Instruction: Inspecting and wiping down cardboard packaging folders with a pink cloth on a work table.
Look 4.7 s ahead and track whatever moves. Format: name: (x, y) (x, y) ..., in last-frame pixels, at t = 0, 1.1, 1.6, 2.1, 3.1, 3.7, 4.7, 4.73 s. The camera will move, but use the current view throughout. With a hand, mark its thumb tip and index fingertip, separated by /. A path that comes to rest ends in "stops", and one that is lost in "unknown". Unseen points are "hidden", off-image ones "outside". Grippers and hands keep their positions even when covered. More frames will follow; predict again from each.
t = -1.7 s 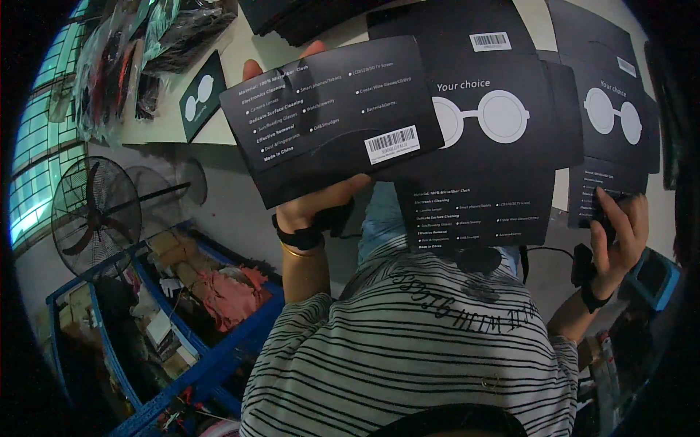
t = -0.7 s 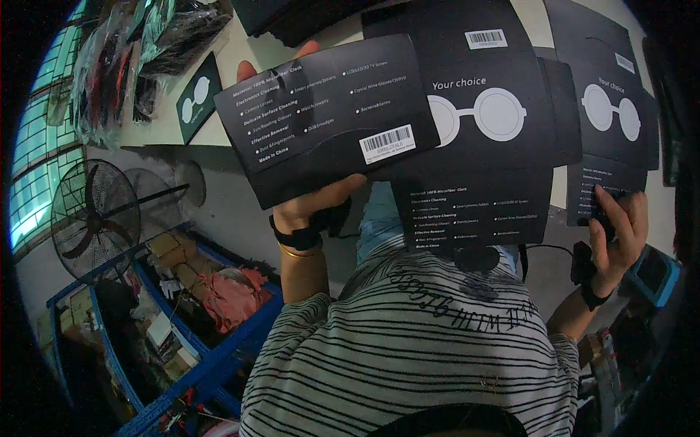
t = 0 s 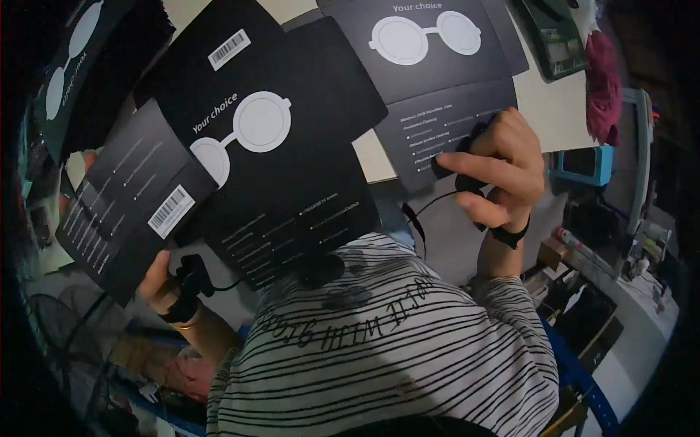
left hand: (174, 269)/(155, 249) (177, 273)/(152, 259) (181, 255)/(99, 204) (184, 255)/(73, 193) (168, 264)/(148, 248) (176, 271)/(155, 253) (178, 259)/(173, 227) (180, 257)/(175, 226)
right hand: (451, 203)/(451, 157) (496, 174)/(508, 130) (517, 163)/(513, 121) (517, 162)/(515, 120) (458, 216)/(478, 154) (478, 200)/(501, 144) (498, 171)/(509, 133) (497, 172)/(509, 133)

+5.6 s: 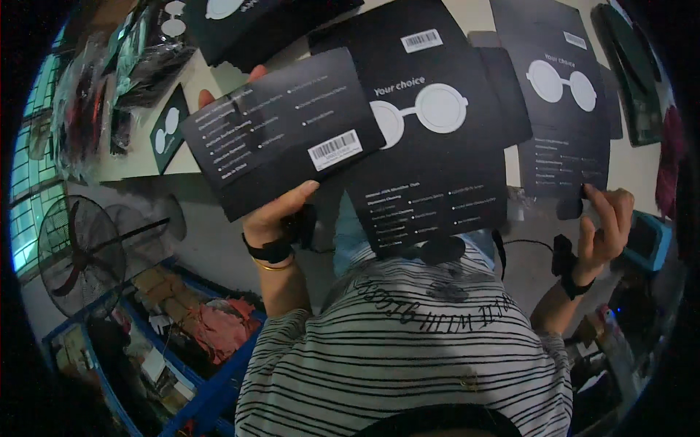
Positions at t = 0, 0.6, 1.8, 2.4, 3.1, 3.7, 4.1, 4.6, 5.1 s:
folded black cardboard envelope: (282, 129) (269, 123) (280, 126) (268, 134) (267, 137) (262, 145) (271, 138) (330, 116) (408, 57)
unfolded black-and-white cardboard folder: (561, 87) (561, 87) (561, 87) (561, 87) (579, 77) (605, 66) (612, 73) hidden hidden
left hand: (315, 183)/(226, 107) (288, 198)/(291, 180) (290, 197)/(304, 180) (292, 208)/(295, 189) (271, 191)/(273, 174) (267, 199)/(263, 181) (289, 207)/(280, 183) (352, 177)/(321, 116) (290, 151)/(246, 78)
right hand: (581, 215)/(595, 185) (506, 245)/(524, 231) (499, 226)/(503, 215) (531, 231)/(551, 206) (619, 191)/(630, 184) (640, 168)/(637, 143) (638, 179)/(641, 154) unknown

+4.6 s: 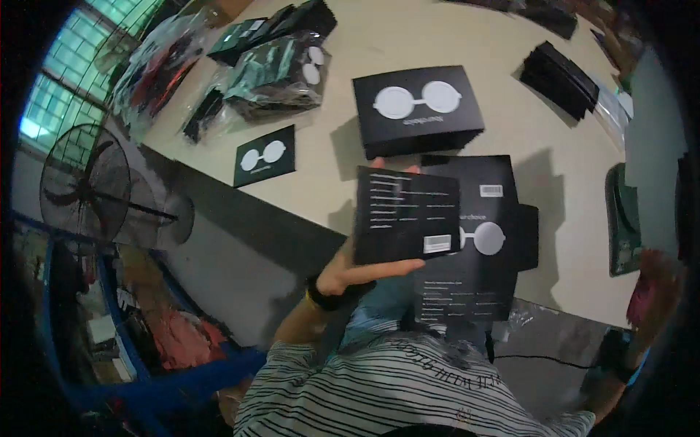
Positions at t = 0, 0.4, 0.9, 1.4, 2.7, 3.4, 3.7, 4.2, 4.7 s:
folded black cardboard envelope: (407, 215) (475, 194) (475, 194) (475, 194) (475, 194) (451, 196) (536, 182) (562, 181) (562, 181)
unfolded black-and-white cardboard folder: (662, 142) (568, 38) (244, 150) hidden hidden hidden hidden hidden hidden
unfolded black-and-white cardboard folder: (476, 243) (476, 243) (476, 243) (476, 243) (476, 243) (476, 243) (476, 243) (476, 243) (564, 201)
left hand: (414, 265)/(411, 215) (388, 232)/(372, 163) (230, 196)/(241, 186) (148, 135)/(165, 130) (308, 259)/(318, 243) (329, 251)/(329, 224) (318, 253)/(314, 220) (311, 259)/(299, 215) (324, 232)/(303, 152)
right hand: (662, 284)/(670, 256) (652, 185)/(620, 123) (409, 213)/(356, 175) (585, 228)/(587, 177) (567, 181)/(565, 159) (502, 220)/(477, 162) (559, 232)/(572, 159) (511, 310)/(504, 257) (591, 307)/(586, 278)

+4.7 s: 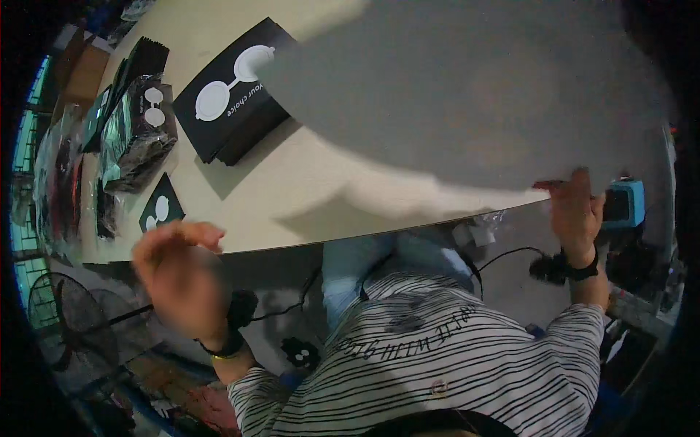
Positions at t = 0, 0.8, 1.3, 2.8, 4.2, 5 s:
unfolded black-and-white cardboard folder: (470, 93) (401, 187) (392, 172) stops
pink cloth: (596, 108) (596, 108) (596, 108) (350, 118) (359, 110) (380, 126)
left hand: (211, 287)/(159, 216) (310, 203)/(295, 153) (405, 278)/(423, 215) (399, 257)/(416, 226) (398, 256)/(414, 229) (395, 256)/(413, 231)
right hand: (563, 192)/(542, 162) (494, 247)/(493, 269) (484, 241)/(471, 205) (399, 127)/(359, 100) (405, 110)/(384, 92) (423, 180)/(411, 167)

